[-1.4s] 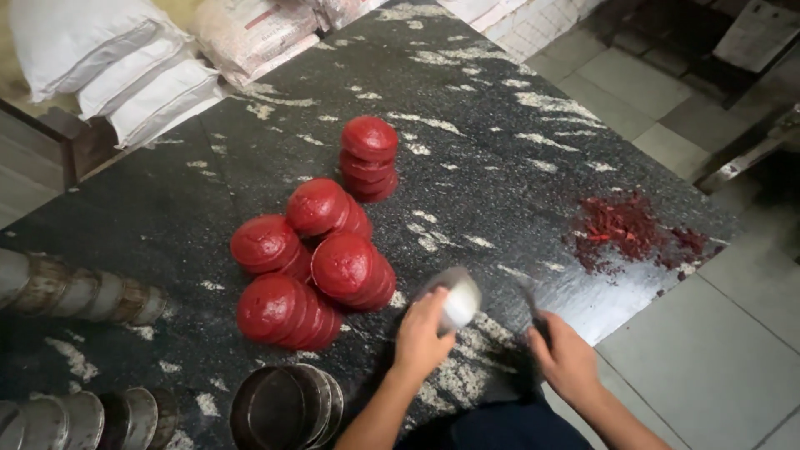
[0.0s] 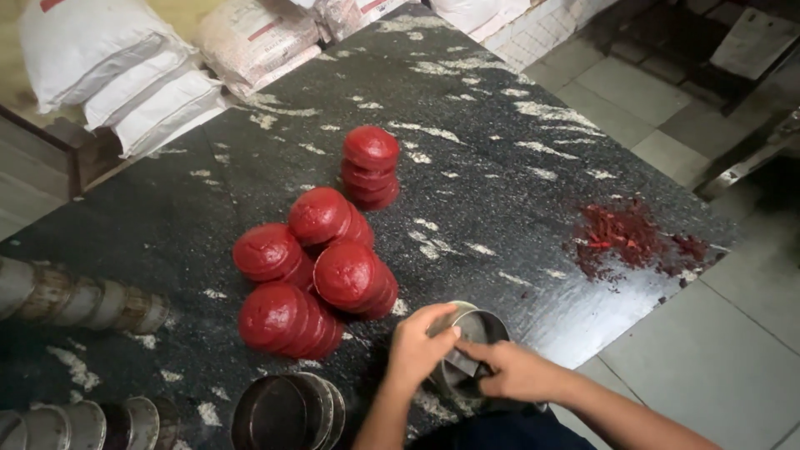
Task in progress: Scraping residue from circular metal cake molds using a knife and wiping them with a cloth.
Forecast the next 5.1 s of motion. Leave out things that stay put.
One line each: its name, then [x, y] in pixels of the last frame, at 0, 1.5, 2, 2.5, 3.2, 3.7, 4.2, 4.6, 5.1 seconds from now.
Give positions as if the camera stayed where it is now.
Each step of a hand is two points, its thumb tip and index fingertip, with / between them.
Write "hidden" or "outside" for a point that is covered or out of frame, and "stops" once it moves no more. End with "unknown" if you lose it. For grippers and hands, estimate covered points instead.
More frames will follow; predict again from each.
silver round cake mold: [472, 340] [458, 325] [447, 334] [450, 344] [458, 338] [436, 327] [434, 324] [472, 335] [461, 315]
black-handled knife: [468, 365] [505, 357] [502, 359] [498, 364] [466, 370] [500, 339] [514, 354] [475, 364] [488, 344]
left hand: [455, 332]/[448, 301] [450, 349]/[433, 315] [444, 353]/[427, 323] [442, 359]/[424, 326] [445, 350]/[436, 324] [424, 315]/[415, 296] [438, 360]/[435, 325] [452, 348]/[444, 316] [452, 345]/[435, 318]
right hand: [484, 374]/[458, 329] [488, 356]/[473, 322] [481, 356]/[467, 325] [480, 359]/[464, 331] [472, 380]/[450, 342] [490, 366]/[496, 346] [516, 354]/[503, 349] [474, 350]/[458, 333] [481, 324]/[467, 312]

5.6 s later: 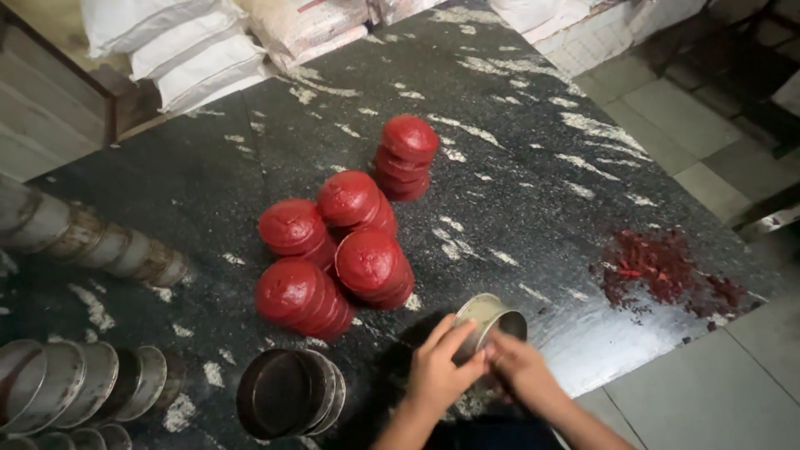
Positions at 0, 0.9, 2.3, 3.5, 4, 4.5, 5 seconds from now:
silver round cake mold: [489, 326] [482, 344] [494, 333] [454, 291] [470, 298] [433, 279] [442, 282]
black-handled knife: [492, 350] hidden hidden [499, 362] [480, 352] [486, 371] [530, 324]
left hand: [478, 352]/[468, 319] [480, 361]/[466, 326] [481, 348]/[477, 317] [456, 326]/[432, 283] [460, 330]/[443, 284] [437, 316]/[408, 278] [446, 314]/[418, 277]
right hand: [492, 345]/[482, 327] [485, 363]/[477, 343] [496, 378]/[485, 361] [504, 373]/[508, 363] [486, 350]/[479, 342] [513, 392]/[489, 360] [525, 353]/[525, 319]

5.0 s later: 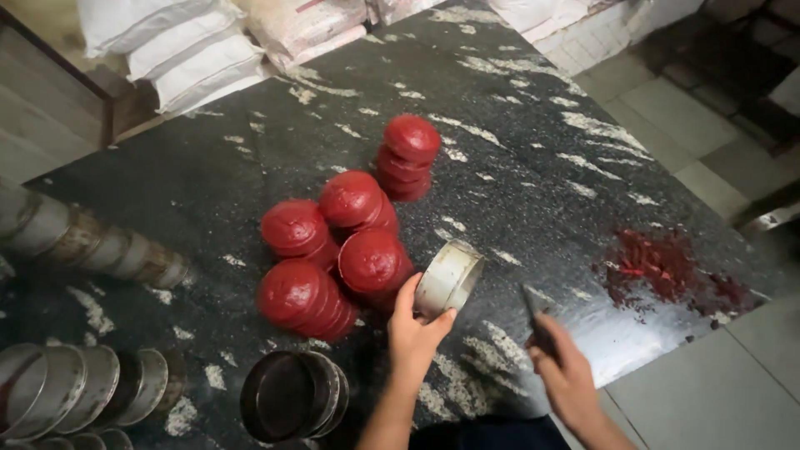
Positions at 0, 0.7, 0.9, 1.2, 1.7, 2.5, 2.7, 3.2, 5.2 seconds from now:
silver round cake mold: [449, 280] [460, 321] [437, 350] [450, 361] [445, 329] [359, 414] [200, 433] outside outside
black-handled knife: [536, 323] [559, 329] [534, 340] [505, 342] [510, 352] [516, 365] [506, 357] [464, 373] [561, 374]
left hand: [453, 312]/[424, 275] [430, 330]/[426, 295] [427, 307]/[439, 291] [452, 320]/[457, 303] [455, 291]/[456, 274] [304, 417]/[297, 374] outside/[161, 446] outside unknown
right hand: [532, 352]/[532, 318] [554, 346]/[549, 337] [547, 351]/[532, 365] [509, 352]/[515, 353] [532, 365]/[525, 381] [523, 366]/[520, 376] [514, 363]/[513, 380] [475, 391]/[470, 376] [581, 405]/[576, 377]

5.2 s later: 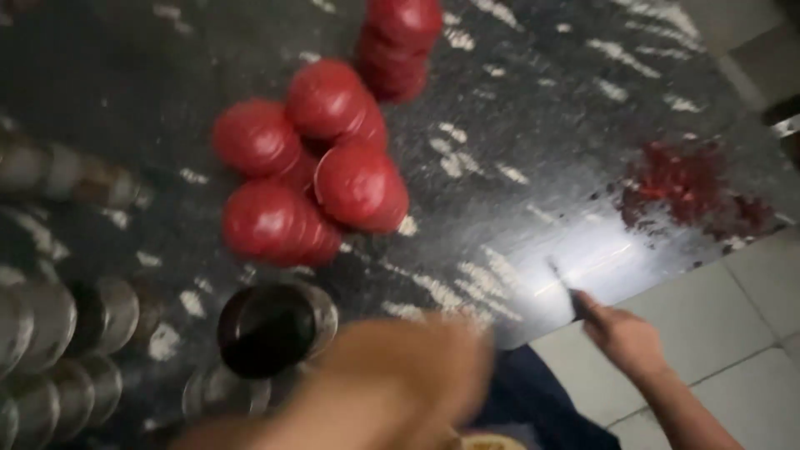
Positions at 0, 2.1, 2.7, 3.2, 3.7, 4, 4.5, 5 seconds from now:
black-handled knife: [571, 292] [755, 238] [704, 308] [661, 300] [567, 262] [506, 262] hidden hidden
dark round cake mold: [266, 330] hidden [457, 251] [559, 229] [547, 225] [549, 231] [551, 225] [542, 224]
right hand: [588, 323]/[588, 297] [746, 277]/[760, 251] [706, 313]/[691, 325] [652, 315]/[663, 305] [577, 272]/[578, 271] [528, 266]/[525, 266] [527, 259]/[530, 273] [534, 265]/[540, 267]

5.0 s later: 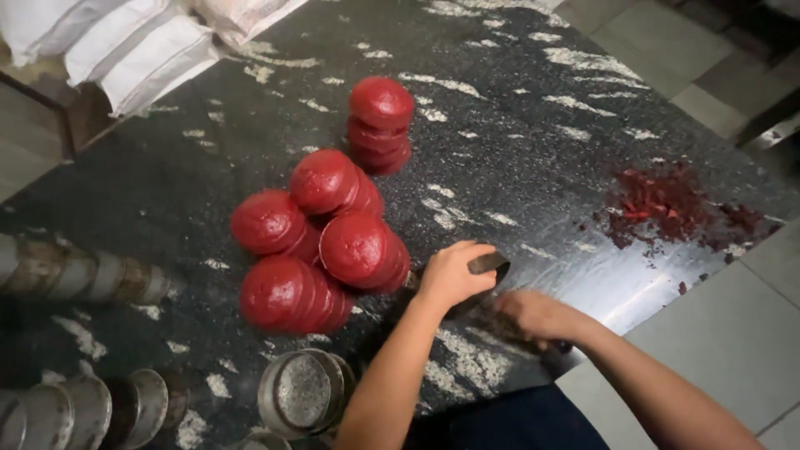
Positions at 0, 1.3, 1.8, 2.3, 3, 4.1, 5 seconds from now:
black-handled knife: hidden [502, 305] hidden hidden hidden hidden [462, 315]
dark round cake mold: [475, 278] [476, 274] [475, 274] [463, 293] [467, 280] [460, 277] [456, 280]
left hand: [494, 275]/[493, 249] [498, 273]/[495, 245] [494, 273]/[490, 246] [470, 287]/[454, 259] [471, 290]/[458, 257] [469, 285]/[455, 261] [466, 284]/[452, 263]
right hand: [499, 316]/[506, 317] [505, 334]/[516, 327] [499, 316]/[496, 314] [489, 306]/[493, 316] [477, 318]/[483, 330] [483, 322]/[487, 321] [482, 325]/[484, 320]

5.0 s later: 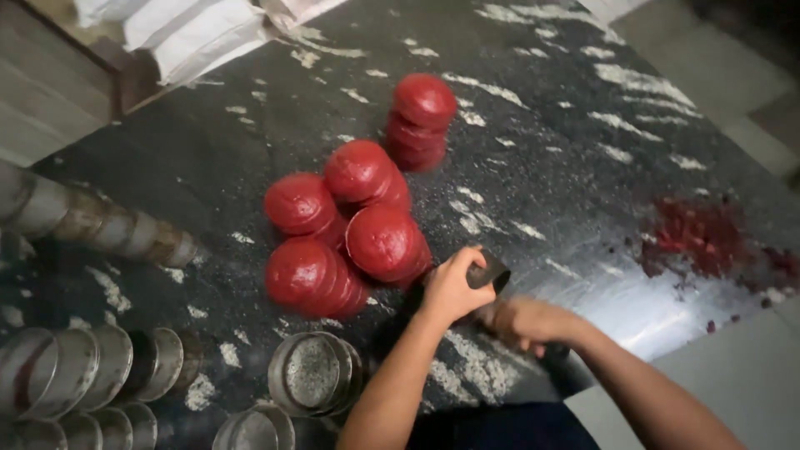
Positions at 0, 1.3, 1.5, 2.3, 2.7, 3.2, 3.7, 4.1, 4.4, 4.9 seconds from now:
black-handled knife: [480, 318] [474, 329] [473, 330] [475, 330] [477, 330] [476, 322] hidden hidden hidden [468, 339]
dark round cake mold: [481, 280] [481, 302] [475, 298] [472, 297] [473, 296] [471, 290] [463, 298] [460, 306] stops
left hand: [491, 285]/[480, 264] [493, 290]/[483, 268] [489, 288]/[478, 267] [481, 297]/[465, 277] [479, 295]/[463, 273] [468, 301]/[461, 265] [465, 300]/[455, 275] stops
right hand: [499, 330]/[501, 326] [494, 327]/[502, 335] [483, 330]/[498, 340] [482, 335]/[495, 335] [477, 332]/[487, 345] [477, 331]/[483, 342] [476, 334]/[491, 337] [476, 345]/[487, 340] [476, 330]/[487, 340] [473, 344]/[478, 352]

